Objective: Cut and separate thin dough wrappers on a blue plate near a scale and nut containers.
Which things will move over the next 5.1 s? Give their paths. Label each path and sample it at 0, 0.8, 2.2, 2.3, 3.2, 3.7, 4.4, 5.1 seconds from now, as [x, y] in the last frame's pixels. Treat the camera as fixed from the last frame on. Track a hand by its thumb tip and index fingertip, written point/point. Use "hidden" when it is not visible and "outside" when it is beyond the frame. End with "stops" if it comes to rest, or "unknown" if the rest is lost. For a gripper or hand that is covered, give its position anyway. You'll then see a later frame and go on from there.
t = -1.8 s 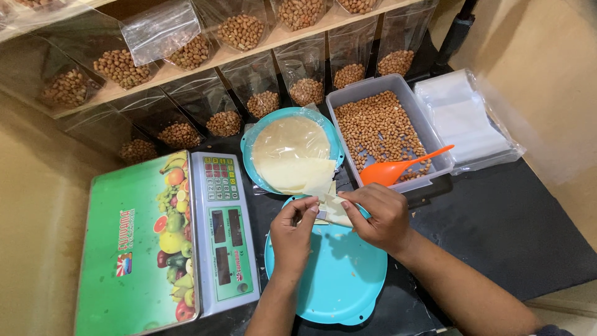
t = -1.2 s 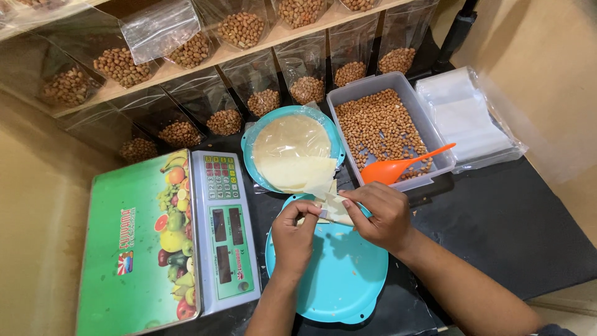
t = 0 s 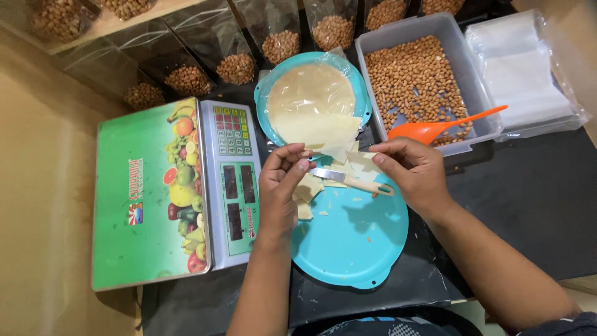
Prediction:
small knife with cream handle: [351, 181] hidden [353, 181] [354, 181] [354, 182] [352, 181] [359, 149] [360, 143]
small thin translucent wrapper piece: [334, 151] [348, 189] [338, 175] [339, 175] [341, 180] [336, 178] [319, 180] [354, 174]
left hand: [305, 163]/[302, 146] [343, 188]/[343, 182] [329, 169]/[329, 168] [330, 168]/[329, 168] [335, 175]/[332, 172] [328, 172]/[327, 170] [308, 167]/[311, 170] [344, 170]/[344, 164]
right hand: [378, 158]/[372, 151] [355, 181]/[357, 175] [370, 180]/[369, 170] [366, 184]/[367, 172] [368, 192]/[359, 183] [368, 191]/[359, 182] [382, 169]/[375, 158] [364, 180]/[365, 179]

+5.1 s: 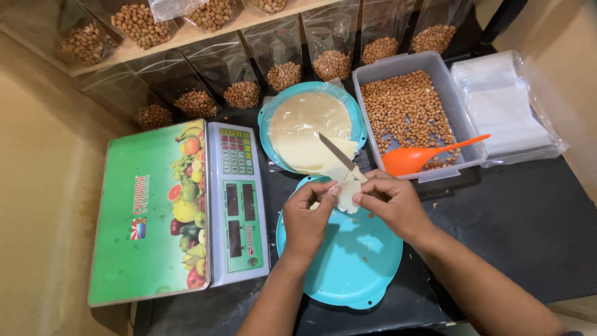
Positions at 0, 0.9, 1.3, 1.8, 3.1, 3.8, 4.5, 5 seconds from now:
small knife with cream handle: [352, 166] [364, 161] [366, 158] [359, 161] [366, 156] [384, 142] [371, 162] [346, 217]
small thin translucent wrapper piece: [346, 195] [346, 191] [346, 189] [345, 193] [342, 188] [306, 181] [302, 180] [297, 185]
left hand: [336, 191]/[336, 186] [339, 200]/[343, 196] [332, 199]/[340, 192] [336, 198]/[341, 196] [329, 194]/[328, 184] [293, 180]/[294, 173] [289, 183]/[288, 174] [285, 191]/[281, 179]
right hand: [356, 202]/[356, 201] [360, 189]/[363, 188] [362, 187]/[363, 188] [361, 189]/[360, 192] [364, 185]/[365, 184] [388, 173]/[399, 163] [377, 180]/[372, 170] [366, 215]/[351, 211]

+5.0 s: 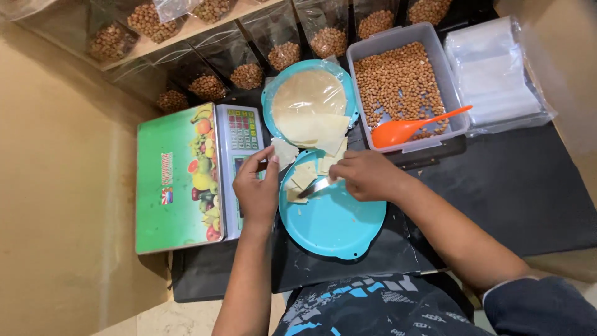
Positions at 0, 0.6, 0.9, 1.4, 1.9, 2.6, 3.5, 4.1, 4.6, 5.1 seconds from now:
small knife with cream handle: [328, 181] [312, 190] stops
small thin translucent wrapper piece: [285, 152] [328, 147] [331, 139] [281, 127] [300, 167] [306, 178] hidden hidden hidden hidden
half-round stack of dough wrappers: [313, 129] [313, 129] [313, 129] [313, 129] [313, 129] [313, 129] [315, 129] [310, 133] [306, 134] [313, 181]
stack of squarish cut wrapper pieces: [331, 161] [331, 161] [331, 161] [331, 161] [331, 161] [326, 174] [326, 179] [319, 163] stops
left hand: [274, 158]/[270, 147] [317, 147]/[316, 136] [320, 138]/[319, 128] [271, 130]/[266, 120] [290, 167]/[289, 159] [307, 187]/[303, 164] [304, 151]/[308, 125] [299, 152]/[300, 127] [293, 153]/[295, 124] [290, 192]/[298, 179]
right hand: [350, 181]/[336, 177] [368, 189]/[359, 184] [370, 176]/[364, 167] [329, 150]/[322, 124] [332, 173]/[323, 151] [333, 193]/[326, 163] [347, 195]/[330, 180] [340, 150]/[323, 132] [325, 139]/[316, 133] [332, 185]/[333, 159]

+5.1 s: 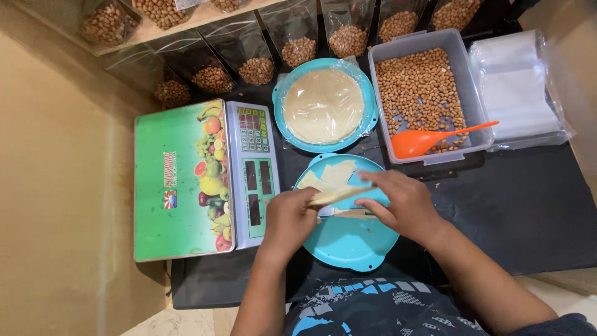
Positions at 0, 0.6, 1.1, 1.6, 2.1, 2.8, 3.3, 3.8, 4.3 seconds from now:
small knife with cream handle: [340, 213] [343, 226] [374, 207] [409, 149] [433, 139] [420, 140] [419, 140] [421, 139] [428, 139]
half-round stack of dough wrappers: [336, 194] [306, 199] [300, 204] [332, 178] [357, 189] [353, 189] [356, 192] [360, 199] [367, 205]
left hand: [312, 206]/[321, 193] [302, 206]/[299, 198] [298, 212]/[290, 201] [330, 177]/[316, 148] [335, 201]/[346, 197] [353, 215]/[361, 197] [352, 201]/[343, 171] [355, 204]/[343, 180] [354, 199]/[347, 173]
right hand: [360, 202]/[363, 175] [365, 233]/[362, 224] [404, 201]/[399, 193] [423, 153]/[429, 144] [439, 146]/[449, 140] [429, 149]/[437, 143] [428, 148]/[436, 143] [431, 149]/[439, 142] [435, 148]/[443, 141]

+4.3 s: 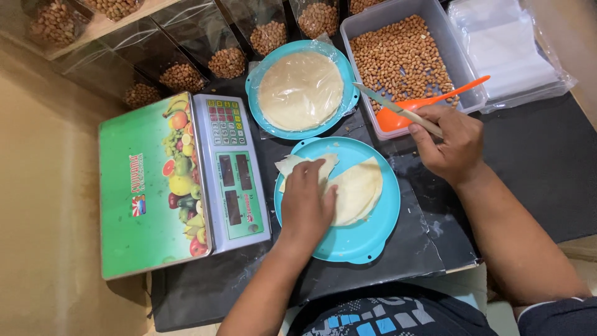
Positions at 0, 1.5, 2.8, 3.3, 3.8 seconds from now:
small knife with cream handle: [403, 112] [348, 184] [353, 192] [362, 201] [365, 205]
small thin translucent wrapper piece: [286, 165] [265, 165] stops
half-round stack of dough wrappers: [349, 195] [323, 190] stops
stack of squarish cut wrapper pieces: [326, 164] [301, 163] stops
left hand: [334, 189]/[323, 162] [338, 207]/[332, 176] stops
right hand: [413, 123]/[421, 114] [369, 219]/[348, 179] [379, 230]/[358, 189] [388, 239]/[362, 195] [392, 243]/[366, 198]

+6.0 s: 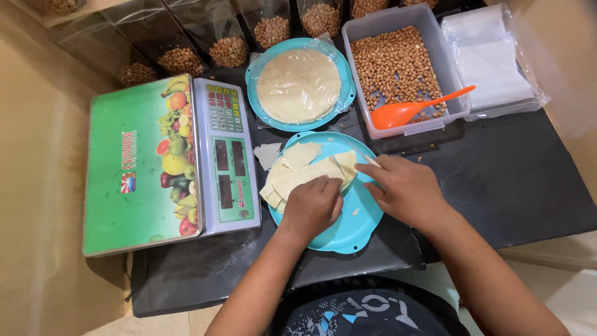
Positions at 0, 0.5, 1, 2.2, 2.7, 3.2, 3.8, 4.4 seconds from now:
small knife with cream handle: [378, 165] [343, 174] [341, 170] [358, 165] [340, 187] [337, 187] [335, 188] [331, 189]
triangular wedge of dough wrappers: [347, 161] [344, 157] [343, 156] [335, 154] [345, 155] stops
left hand: [338, 196]/[338, 185] [346, 199]/[341, 179] [336, 191]/[339, 178] [325, 201]/[322, 178] [325, 200]/[322, 179] [326, 201]/[320, 177] stops
right hand: [369, 189]/[359, 168] [355, 177]/[347, 173] [356, 174]/[348, 170] [367, 186]/[356, 159] [354, 217]/[338, 181] [352, 221]/[335, 180] stops

